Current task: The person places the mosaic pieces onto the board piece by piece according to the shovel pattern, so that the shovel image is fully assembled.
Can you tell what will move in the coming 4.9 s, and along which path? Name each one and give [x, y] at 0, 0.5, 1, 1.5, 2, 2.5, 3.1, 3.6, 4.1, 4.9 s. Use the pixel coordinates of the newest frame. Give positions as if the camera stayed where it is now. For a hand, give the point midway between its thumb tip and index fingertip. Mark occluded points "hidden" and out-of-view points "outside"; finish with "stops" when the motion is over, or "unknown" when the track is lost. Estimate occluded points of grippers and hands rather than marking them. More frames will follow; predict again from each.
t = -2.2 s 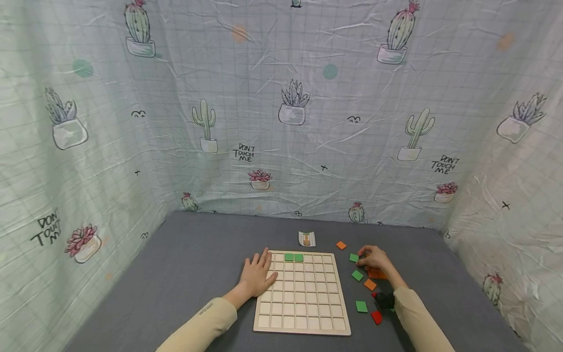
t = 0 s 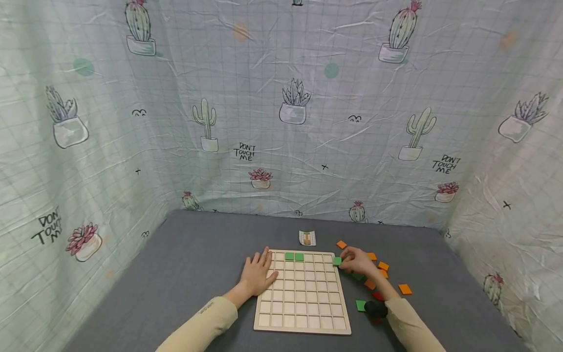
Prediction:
green square tile: [337, 261] [327, 259] [317, 258] [310, 258] stops
right hand: [339, 264] [329, 262] [320, 260] [312, 260] [309, 259] [310, 260] [310, 260] [310, 260] [310, 259] [315, 258]

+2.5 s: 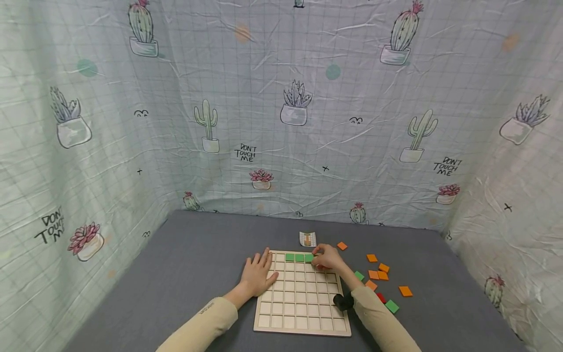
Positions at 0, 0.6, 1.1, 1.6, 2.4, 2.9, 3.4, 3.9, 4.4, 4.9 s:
right hand: [310, 261] [310, 260] [311, 260] [310, 260] [315, 259] [324, 264] [333, 270] [351, 273] [376, 267] [386, 269]

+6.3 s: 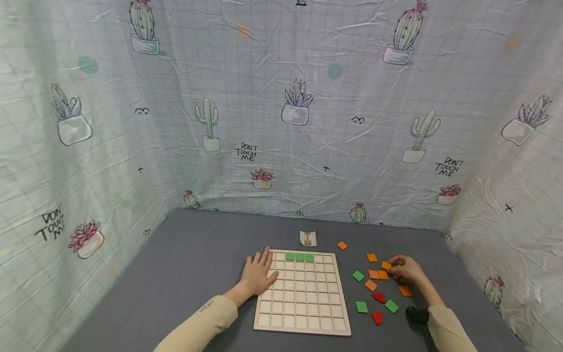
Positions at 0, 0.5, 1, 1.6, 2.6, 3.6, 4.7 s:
orange square tile: [386, 265] [386, 265] [386, 267] [386, 264] [379, 263] [354, 269] [316, 265]
right hand: [389, 269] [390, 271] [390, 271] [390, 269] [382, 268] [357, 272] [319, 267]

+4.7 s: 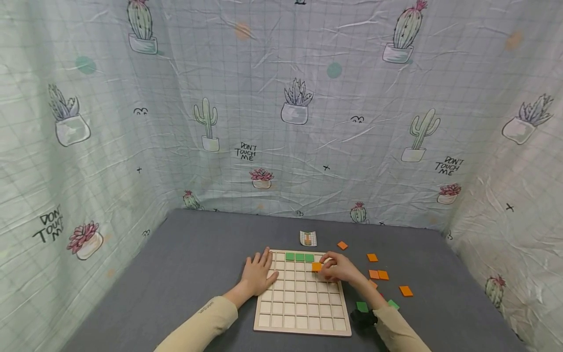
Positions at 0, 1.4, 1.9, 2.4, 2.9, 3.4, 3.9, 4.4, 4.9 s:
orange square tile: [317, 267] [300, 267] stops
right hand: [319, 269] [302, 269] [300, 269] [300, 269] [305, 266] [324, 264] [346, 265] [364, 266] [381, 262]

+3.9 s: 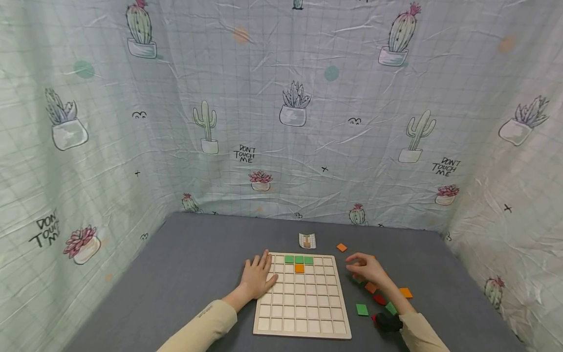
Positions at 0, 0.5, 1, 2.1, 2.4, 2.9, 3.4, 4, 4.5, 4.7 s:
right hand: [345, 266] [364, 267] [380, 263] [373, 262] [373, 262] [376, 263] [376, 264] [376, 264] [372, 264] [368, 263]

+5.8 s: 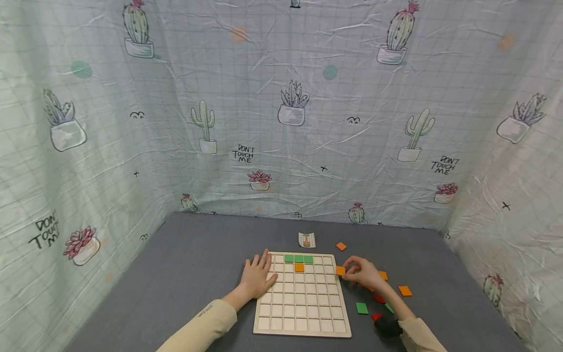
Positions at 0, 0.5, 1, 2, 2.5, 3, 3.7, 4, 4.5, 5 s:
orange square tile: [340, 270] [330, 278] [317, 279] [302, 279] stops
right hand: [342, 274] [330, 280] [318, 283] [303, 282] stops

